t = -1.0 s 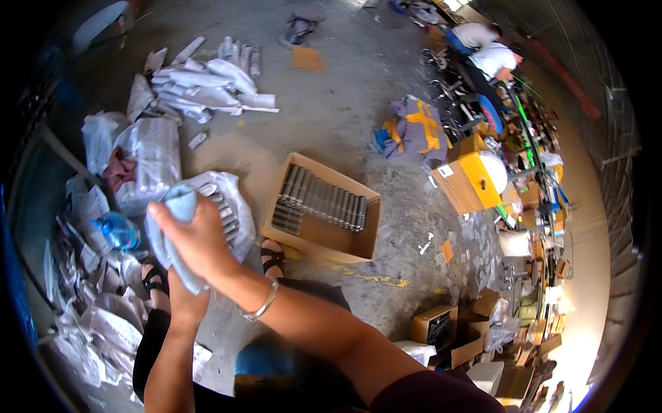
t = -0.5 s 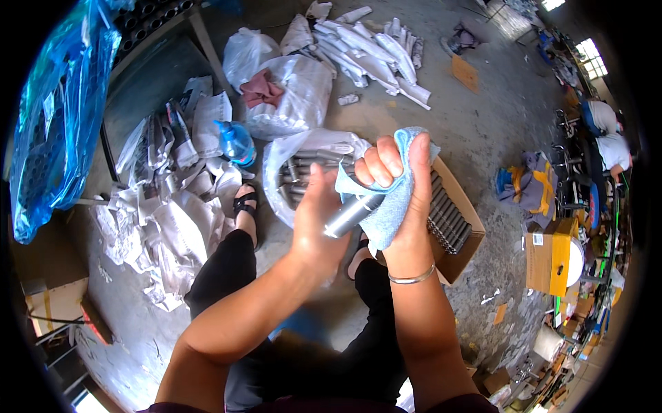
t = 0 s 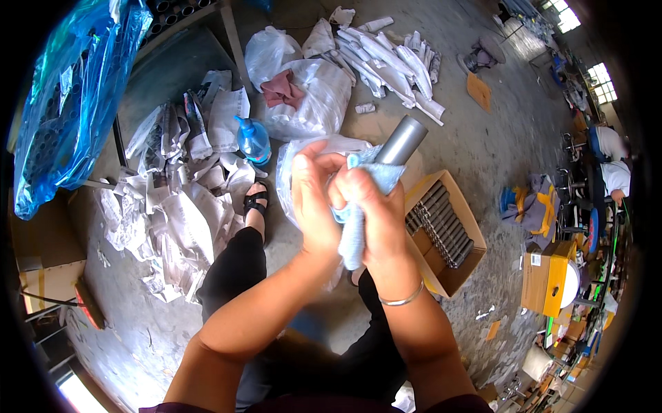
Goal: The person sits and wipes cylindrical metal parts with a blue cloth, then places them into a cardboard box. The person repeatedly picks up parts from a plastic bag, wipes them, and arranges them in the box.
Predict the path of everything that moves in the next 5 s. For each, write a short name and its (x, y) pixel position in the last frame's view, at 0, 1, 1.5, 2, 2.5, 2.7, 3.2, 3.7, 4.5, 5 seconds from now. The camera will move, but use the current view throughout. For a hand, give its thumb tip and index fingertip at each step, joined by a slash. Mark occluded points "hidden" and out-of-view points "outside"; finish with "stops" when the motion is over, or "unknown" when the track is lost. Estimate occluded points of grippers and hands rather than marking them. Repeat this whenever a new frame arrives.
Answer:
light blue cloth: (362, 196) (334, 231) (328, 211) (338, 227) (333, 264) (351, 239) (362, 237) (403, 214) (432, 218) (432, 213)
cylindrical metal part: (389, 160) (309, 197) (311, 194) (309, 186) (293, 211) (331, 177) (343, 158) (327, 136) (419, 212) (417, 203)
left hand: (304, 159)/(329, 149) (274, 111)/(295, 120) (267, 124)/(290, 129) (283, 119)/(296, 119) (230, 128)/(303, 107) (310, 143)/(341, 135) (342, 157)/(366, 148) (330, 150)/(357, 133) (391, 223)/(399, 236) (396, 223)/(391, 230)
right hand: (360, 171)/(350, 178) (306, 226)/(320, 210) (317, 209)/(333, 195) (308, 221)/(319, 208) (321, 263)/(324, 261) (329, 229)/(331, 222) (351, 228)/(346, 219) (440, 179)/(393, 177) (494, 182)/(463, 177) (498, 181)/(467, 172)

